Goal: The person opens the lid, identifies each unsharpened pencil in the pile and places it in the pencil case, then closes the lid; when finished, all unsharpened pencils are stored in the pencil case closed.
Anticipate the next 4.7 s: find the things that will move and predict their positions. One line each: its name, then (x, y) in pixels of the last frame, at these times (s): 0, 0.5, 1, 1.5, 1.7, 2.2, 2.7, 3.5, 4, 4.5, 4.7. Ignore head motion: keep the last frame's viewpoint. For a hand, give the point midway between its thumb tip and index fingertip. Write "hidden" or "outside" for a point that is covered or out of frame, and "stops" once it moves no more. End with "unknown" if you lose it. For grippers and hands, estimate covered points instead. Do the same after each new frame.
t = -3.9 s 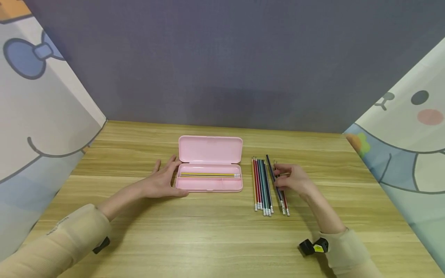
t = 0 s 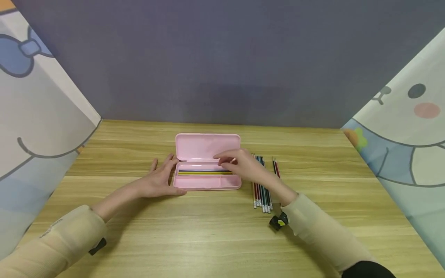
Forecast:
dark green sharpened pencil: hidden hidden (267, 183) (267, 183) (268, 182) (269, 182) (269, 183) (273, 184) (274, 185) stops
right hand: (216, 162) (242, 166) (259, 169) (266, 174) (268, 175) (269, 174) (268, 175) stops

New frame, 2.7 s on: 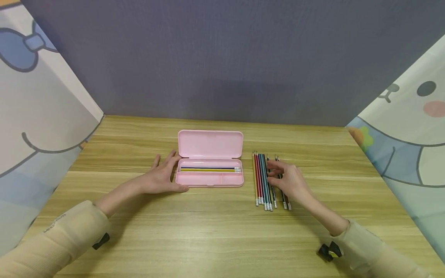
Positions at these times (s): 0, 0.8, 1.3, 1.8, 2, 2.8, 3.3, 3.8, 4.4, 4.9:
black pencil: (268, 182) (269, 182) (269, 182) (268, 180) (269, 181) (270, 174) (266, 161) (259, 144) (238, 133) (219, 144)
dark green sharpened pencil: (272, 181) (275, 182) (277, 183) stops
right hand: (270, 173) (269, 175) (269, 174) (268, 175) (268, 174) (270, 168) (268, 155) (260, 139) (237, 132) (219, 145)

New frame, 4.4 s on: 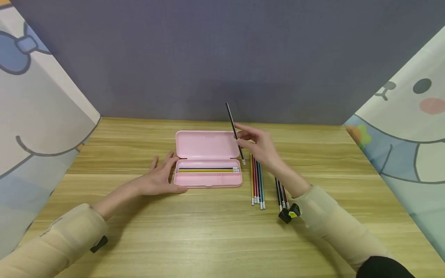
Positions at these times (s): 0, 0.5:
black pencil: (236, 134) (216, 144)
right hand: (235, 133) (217, 146)

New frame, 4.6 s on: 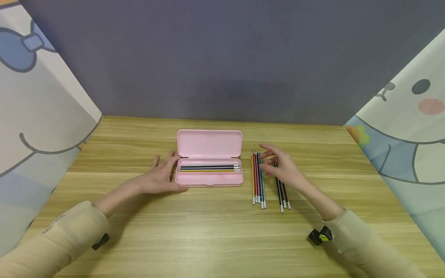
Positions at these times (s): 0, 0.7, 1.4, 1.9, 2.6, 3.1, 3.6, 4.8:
teal pencil: (263, 180) (263, 180) (264, 180) (264, 179) (263, 179) (263, 178) (263, 178) (268, 164)
right hand: (261, 156) (264, 169) (264, 174) (264, 175) (264, 175) (264, 175) (264, 174) (270, 160)

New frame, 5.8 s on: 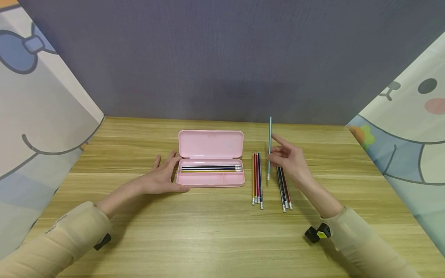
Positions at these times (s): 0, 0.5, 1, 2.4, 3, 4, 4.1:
teal pencil: (270, 148) (258, 139) (242, 136) (213, 152) (211, 162) stops
right hand: (272, 146) (259, 139) (242, 136) (213, 155) (213, 161) (218, 160) (220, 157)

